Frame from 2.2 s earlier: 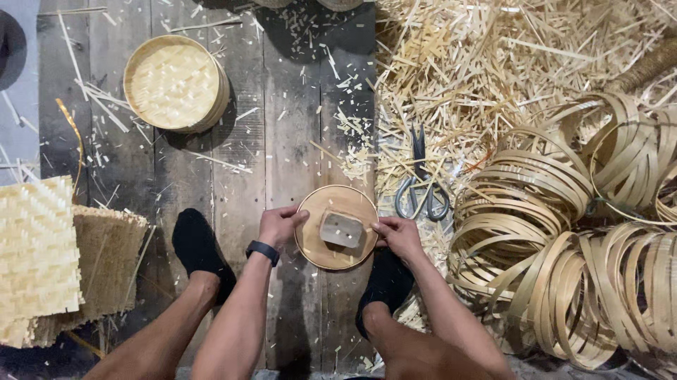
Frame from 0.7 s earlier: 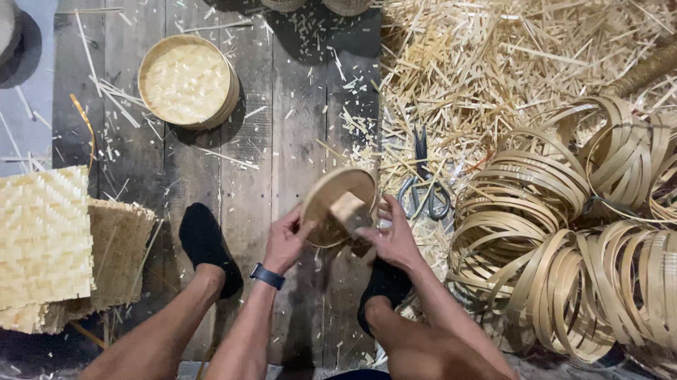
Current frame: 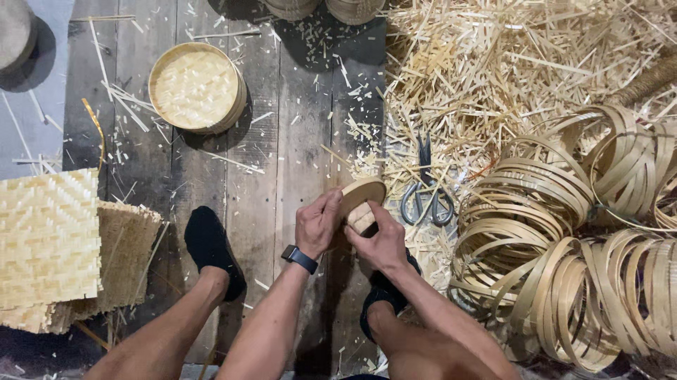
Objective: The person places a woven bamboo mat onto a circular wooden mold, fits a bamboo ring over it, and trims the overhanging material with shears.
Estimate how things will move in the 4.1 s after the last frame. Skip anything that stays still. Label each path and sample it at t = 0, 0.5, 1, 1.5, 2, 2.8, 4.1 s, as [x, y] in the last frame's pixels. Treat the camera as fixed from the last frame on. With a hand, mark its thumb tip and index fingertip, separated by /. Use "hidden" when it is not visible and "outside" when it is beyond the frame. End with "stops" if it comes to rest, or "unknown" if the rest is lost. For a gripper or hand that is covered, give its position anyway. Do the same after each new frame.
round wooden mold with block handle: [360, 205] [384, 212] [364, 235] [366, 236] [369, 235] [339, 226] hidden
round woven bamboo tray: [352, 198] [303, 211] [281, 206] [253, 109] [202, 81] [194, 76] [194, 76]
woven bamboo mat: [42, 240] [42, 240] [42, 240] [42, 240] [42, 240] [12, 243] [325, 196]
left hand: [336, 194]/[338, 187] [263, 183]/[267, 193] [315, 224]/[305, 205] [237, 163]/[242, 149] [200, 130]/[205, 112] [87, 216]/[34, 210] [286, 203]/[277, 198]
right hand: [348, 229]/[370, 201] [402, 223]/[399, 206] [374, 255]/[378, 237] [377, 255]/[383, 235] [379, 254]/[387, 233] [368, 254]/[373, 223] [359, 208]/[362, 203]

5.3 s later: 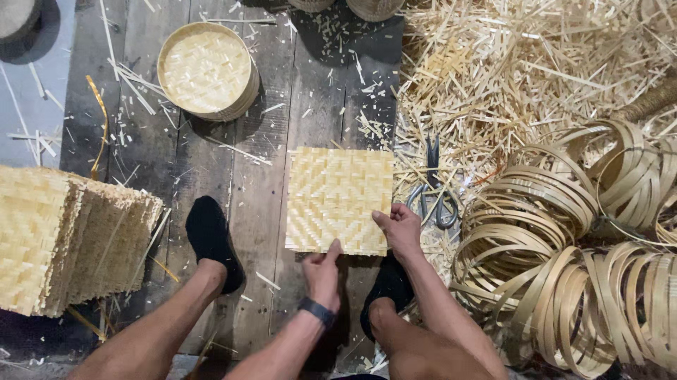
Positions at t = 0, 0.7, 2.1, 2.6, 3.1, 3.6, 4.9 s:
thin bamboo ring: hidden hidden hidden outside [428, 317] [385, 289] [346, 201]
left hand: [332, 243]/[323, 252] [330, 244]/[334, 245] [350, 255]/[349, 255] [424, 301]/[415, 277] [392, 212]/[402, 241] [338, 173]/[348, 228] [303, 191]/[298, 186]
right hand: [375, 214]/[380, 211] [560, 244]/[572, 237] outside outside [423, 251]/[436, 239] [351, 233]/[356, 222] [386, 194]/[391, 186]

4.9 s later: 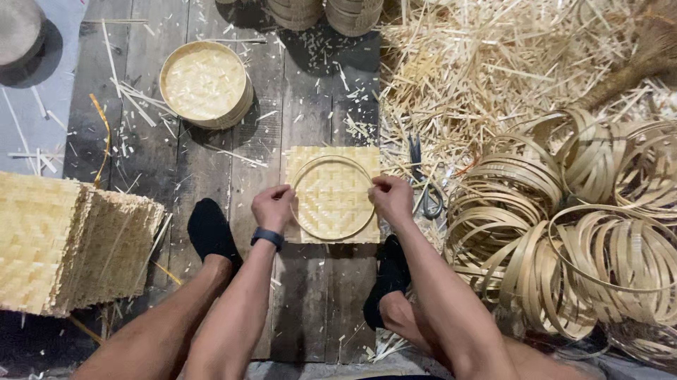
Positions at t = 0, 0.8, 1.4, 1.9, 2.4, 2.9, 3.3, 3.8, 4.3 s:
woven bamboo mat: [333, 194] [333, 194] [333, 194] [333, 194] [344, 185] [343, 189] [336, 198] [333, 202] [331, 203]
left hand: [292, 190]/[287, 186] [290, 189]/[286, 185] [292, 190]/[286, 187] [291, 197]/[285, 193] [332, 155]/[332, 151] [334, 154]/[328, 158] [335, 157]/[330, 163] [330, 164]/[315, 152] [295, 189]/[295, 194]
right hand: [370, 189]/[375, 182] [370, 188]/[375, 184] [370, 190]/[374, 187] [368, 189]/[373, 185] [311, 234]/[317, 199] [311, 231]/[314, 203] [347, 153]/[347, 153] [337, 134]/[329, 137] [298, 160]/[313, 169]

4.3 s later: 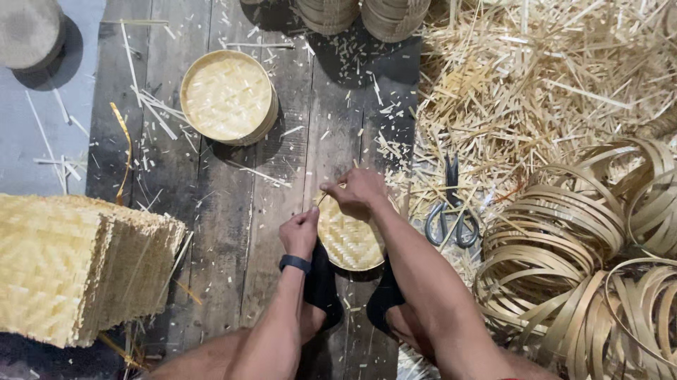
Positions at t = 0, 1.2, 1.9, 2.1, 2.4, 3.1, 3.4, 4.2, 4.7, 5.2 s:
round wooden mold with block handle: hidden hidden [386, 249] [369, 239] [382, 219] [386, 215] [387, 220] stops
woven bamboo mat: [353, 225] [357, 223] [381, 241] [366, 236] [379, 217] [383, 212] [384, 219] [386, 225] stops
thin bamboo ring: [353, 226] [357, 224] [385, 250] [369, 239] [382, 219] [386, 215] [387, 220] stops
dark metal shears: [452, 208] [452, 208] [451, 205] [454, 203] [462, 217] [463, 242] [436, 236] [443, 222] [431, 221] [434, 218]
left hand: [315, 209]/[314, 213] [318, 206]/[318, 209] [375, 281]/[382, 278] [347, 275]/[354, 262] [382, 258]/[365, 232] [395, 227]/[396, 197] [398, 230]/[381, 198] [392, 243]/[396, 205] stops
right hand: [319, 187]/[335, 192] [331, 261]/[329, 227] [437, 229]/[458, 219] [445, 232]/[460, 220] [447, 239]/[449, 236] [448, 251]/[459, 258] [436, 251]/[456, 242] [449, 223]/[464, 219] [433, 232]/[454, 223] [440, 231]/[458, 222]

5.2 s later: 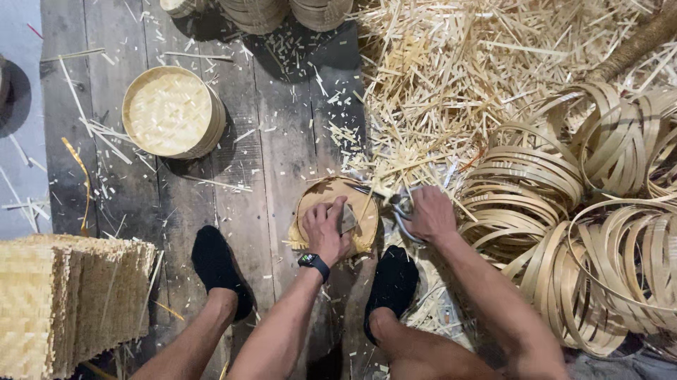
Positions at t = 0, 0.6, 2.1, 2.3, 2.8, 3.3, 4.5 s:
left hand: [345, 235]/[344, 198] [331, 241]/[347, 207] [344, 231]/[319, 197] [344, 232]/[321, 196] [347, 227]/[315, 199] [340, 235]/[322, 200] [347, 235]/[316, 201]
right hand: [401, 213]/[418, 201] [394, 211]/[410, 202] [405, 205]/[407, 192] [403, 213]/[414, 201] [407, 226]/[415, 209] [412, 212]/[420, 202] [405, 213]/[410, 203]

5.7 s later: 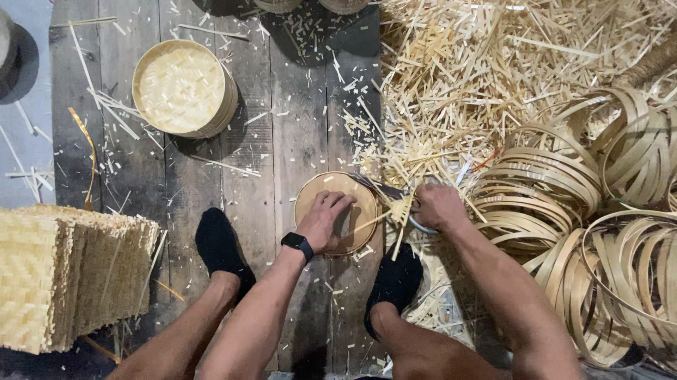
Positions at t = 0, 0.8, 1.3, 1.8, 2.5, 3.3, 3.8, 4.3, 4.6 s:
round wooden mold with block handle: [337, 213] [349, 227] [349, 227] [344, 223] [341, 210] [357, 195] [361, 180] [376, 208] [355, 205]
woven bamboo mat: hidden hidden hidden hidden hidden [352, 190] [356, 172] [305, 188] [276, 192]
thin bamboo ring: [337, 213] [351, 225] [346, 227] [344, 223] [341, 210] [353, 191] [358, 175] [305, 188] [276, 192]
dark metal shears: [398, 197] [433, 175] stops
left hand: [346, 237]/[353, 199] [353, 186]/[346, 184] [325, 187]/[321, 180] [310, 211]/[303, 211] [325, 238]/[328, 235] [345, 209]/[338, 185] [337, 181]/[336, 166] [269, 164]/[270, 158] [219, 165]/[235, 179]
right hand: [423, 209]/[426, 203] [377, 207]/[383, 209] [379, 216]/[386, 215] [378, 223]/[380, 226] [376, 227]/[376, 234] [350, 226]/[373, 182] [352, 207]/[363, 187] [392, 218]/[384, 198] [362, 231]/[365, 209]

